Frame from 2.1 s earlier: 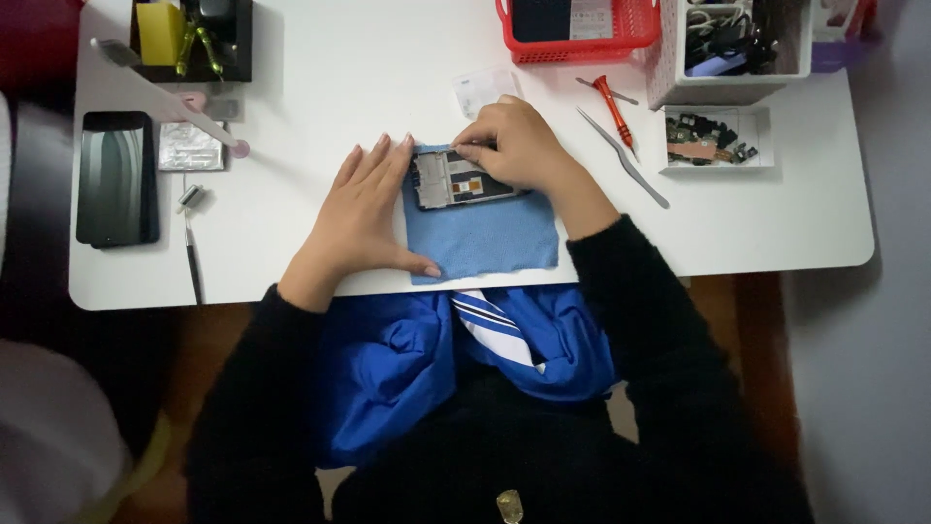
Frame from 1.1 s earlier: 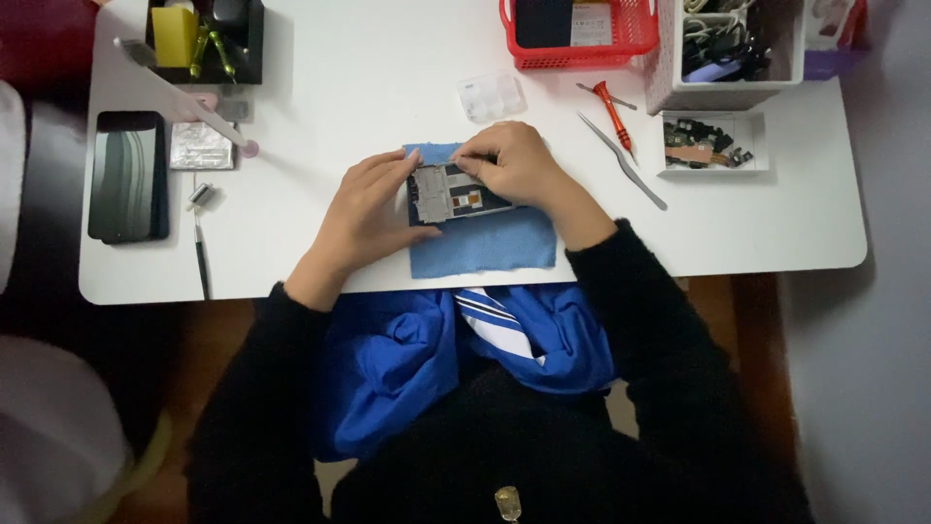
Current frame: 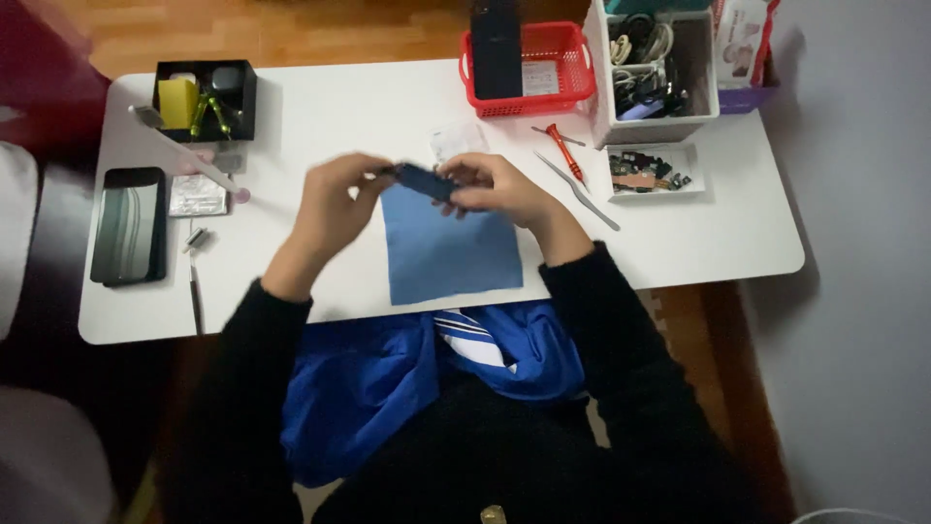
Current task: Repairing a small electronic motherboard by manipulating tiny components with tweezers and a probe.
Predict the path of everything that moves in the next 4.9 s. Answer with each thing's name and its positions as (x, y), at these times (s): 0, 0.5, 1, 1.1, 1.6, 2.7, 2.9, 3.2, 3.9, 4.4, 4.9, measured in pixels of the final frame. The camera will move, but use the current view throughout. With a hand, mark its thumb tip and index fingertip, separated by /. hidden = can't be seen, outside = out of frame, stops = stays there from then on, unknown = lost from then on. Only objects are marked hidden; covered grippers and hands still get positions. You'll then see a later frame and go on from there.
disassembled phone frame with screen: (423, 182) (468, 104) (504, 44) (502, 47) (510, 53) (489, 62) stops
white cardboard box: (655, 172) (655, 172) (655, 172) (655, 172) (655, 172) (583, 187) (478, 200) (449, 197) (468, 199) (454, 217) (451, 207)
motherboard with copper shield: (633, 182) (633, 182) (633, 182) (633, 182) (633, 182) (563, 199) (459, 216) (432, 213) (452, 215) (437, 230) (432, 221)
bunch of black phone parts and flex cables: (647, 166) (647, 166) (647, 166) (647, 166) (647, 166) (578, 180) (475, 193) (448, 190) (466, 191) (453, 211) (450, 201)
right hand: (450, 200)/(433, 174) (494, 119)/(446, 146) (470, 133)/(436, 161) (468, 132)/(435, 162) (451, 150)/(455, 177) (595, 221)/(595, 224) (504, 227)/(503, 232) (473, 221)/(477, 225) (495, 224)/(494, 225) (478, 237)/(479, 239) (514, 203)/(513, 189)

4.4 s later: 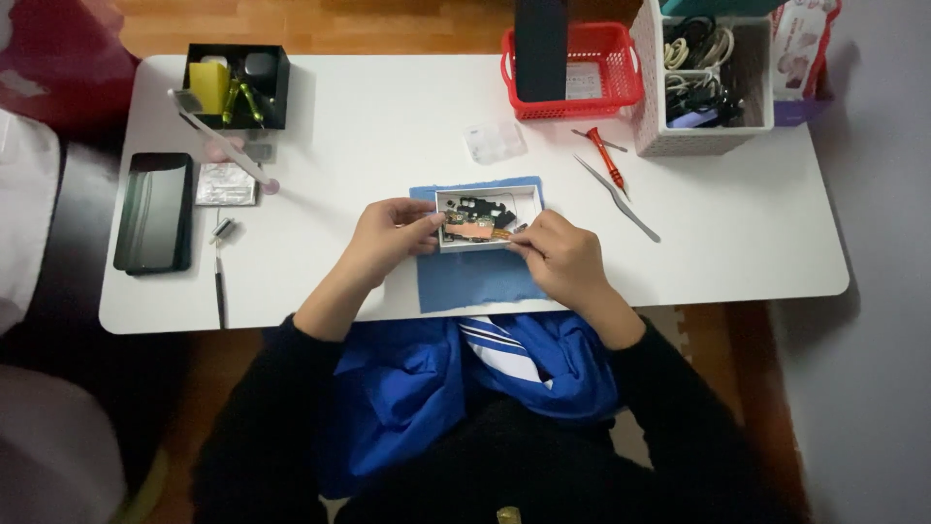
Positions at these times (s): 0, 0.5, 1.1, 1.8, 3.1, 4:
white cardboard box: (487, 217) (484, 206) (493, 242) (493, 174) (424, 147) (432, 148)
bunch of black phone parts and flex cables: (484, 210) (481, 199) (486, 221) (492, 248) stops
small clear plastic case: (496, 143) (496, 143) (496, 143) (496, 143) (511, 145) (522, 136)
left hand: (442, 218)/(434, 209) (439, 213)/(426, 194) (435, 247)/(442, 244) (425, 187)/(433, 158) (369, 152)/(374, 148) (166, 307)/(156, 305)
right hand: (513, 239)/(513, 240) (550, 205)/(549, 190) (541, 230)/(530, 227) (536, 189)/(537, 162) (515, 154)/(514, 146) (517, 144)/(531, 124)

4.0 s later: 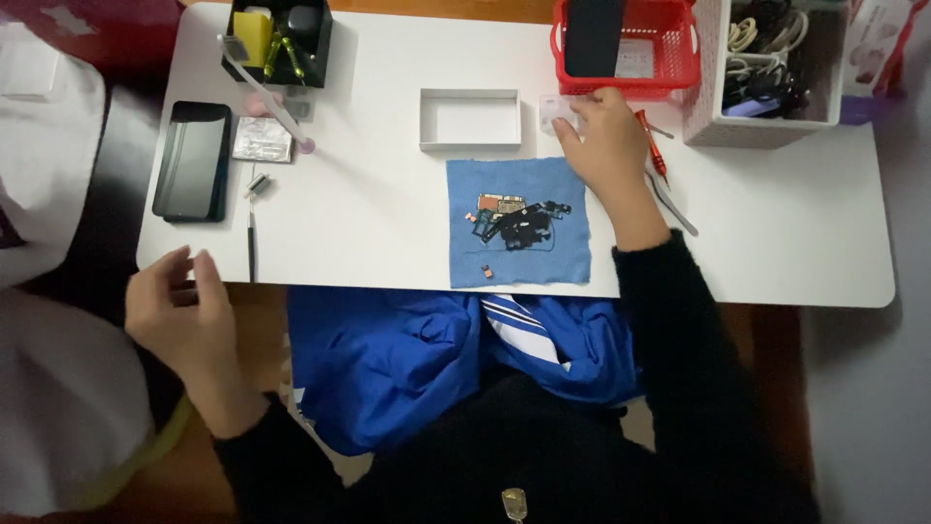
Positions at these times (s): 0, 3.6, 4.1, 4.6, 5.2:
black-handled probe: (252, 245) (574, 119) (572, 119) (609, 102) (583, 93)
right hand: (556, 122)/(573, 102) (546, 116)/(541, 101) (545, 117)/(540, 102) (565, 110)/(555, 106) (546, 114)/(539, 142)

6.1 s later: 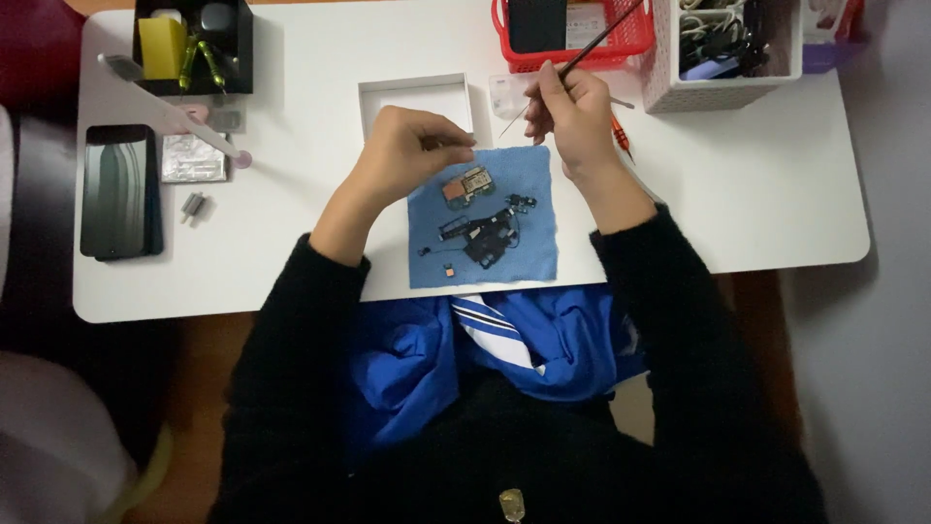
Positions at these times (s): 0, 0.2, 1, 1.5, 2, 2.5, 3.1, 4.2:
blue cloth: (482, 215) (482, 215) (482, 215) (482, 215) (485, 201) (502, 228) stops
motherboard with copper shield: (467, 186) (467, 186) (474, 164) (481, 152) (469, 141) (495, 179) (494, 191) (493, 192)
black-handled probe: (573, 61) (575, 62) (580, 60) (557, 111) (560, 305) (645, 239) (587, 101) (584, 102)
left hand: (473, 155)/(472, 147) (486, 211)/(479, 195) (480, 175)/(475, 166) (470, 154)/(461, 150) (457, 140)/(451, 138) (489, 186)/(479, 181) (492, 209)/(486, 184) (496, 211)/(486, 184)
right hand: (543, 64)/(528, 92) (549, 61)/(532, 87) (555, 60)/(541, 88) (538, 100)/(518, 92) (533, 283)/(526, 264) (629, 211)/(595, 202) (541, 115)/(530, 155) (543, 117)/(536, 154)

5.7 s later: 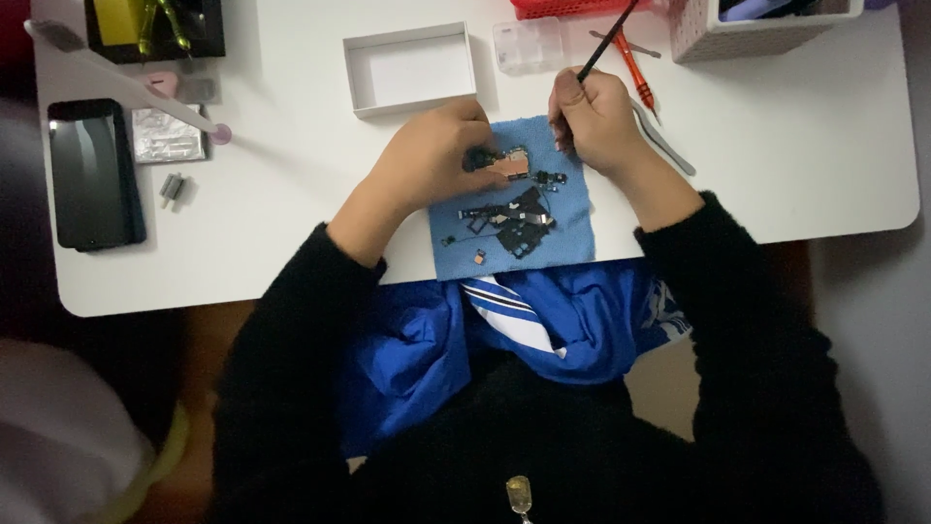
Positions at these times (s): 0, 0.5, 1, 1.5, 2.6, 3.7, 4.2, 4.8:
black-handled probe: (596, 55) (591, 56) (585, 62) (578, 71) (590, 104) (571, 104) (553, 79) (563, 73)
right hand: (558, 71)/(554, 117) (551, 76)/(550, 123) (551, 77)/(548, 126) (540, 91)/(545, 137) (544, 139)/(550, 163) (512, 155)/(535, 159) (537, 93)/(531, 113) (546, 85)/(544, 109)

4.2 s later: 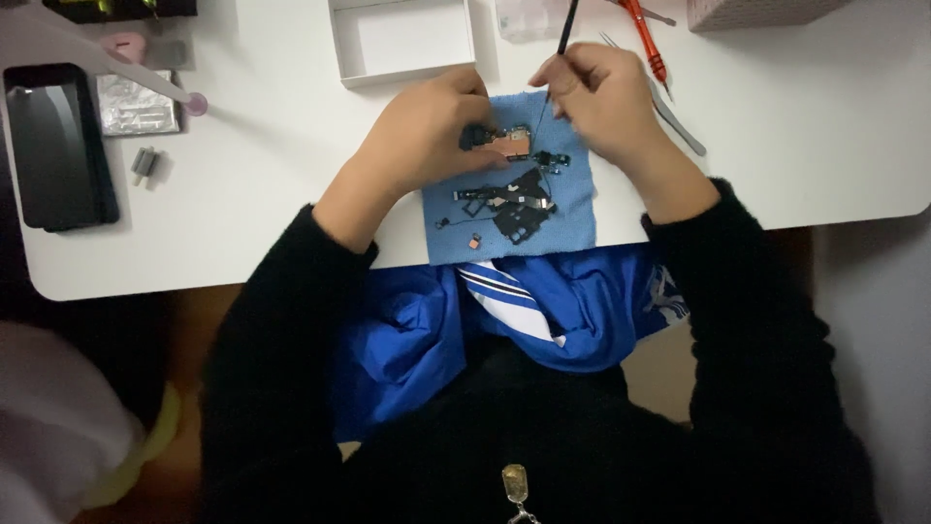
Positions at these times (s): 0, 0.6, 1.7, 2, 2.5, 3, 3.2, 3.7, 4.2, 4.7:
black-handled probe: (561, 47) (572, 40) (585, 34) (583, 37) (581, 40) (573, 45) (576, 43) (573, 49) (551, 63) (544, 69)
right hand: (543, 62)/(536, 84) (553, 53)/(549, 80) (566, 42)/(565, 70) (572, 41)/(562, 70) (566, 50)/(560, 71) (558, 54)/(554, 76) (564, 45)/(555, 74) (562, 50)/(554, 75) (536, 79)/(534, 98) (535, 80)/(536, 101)

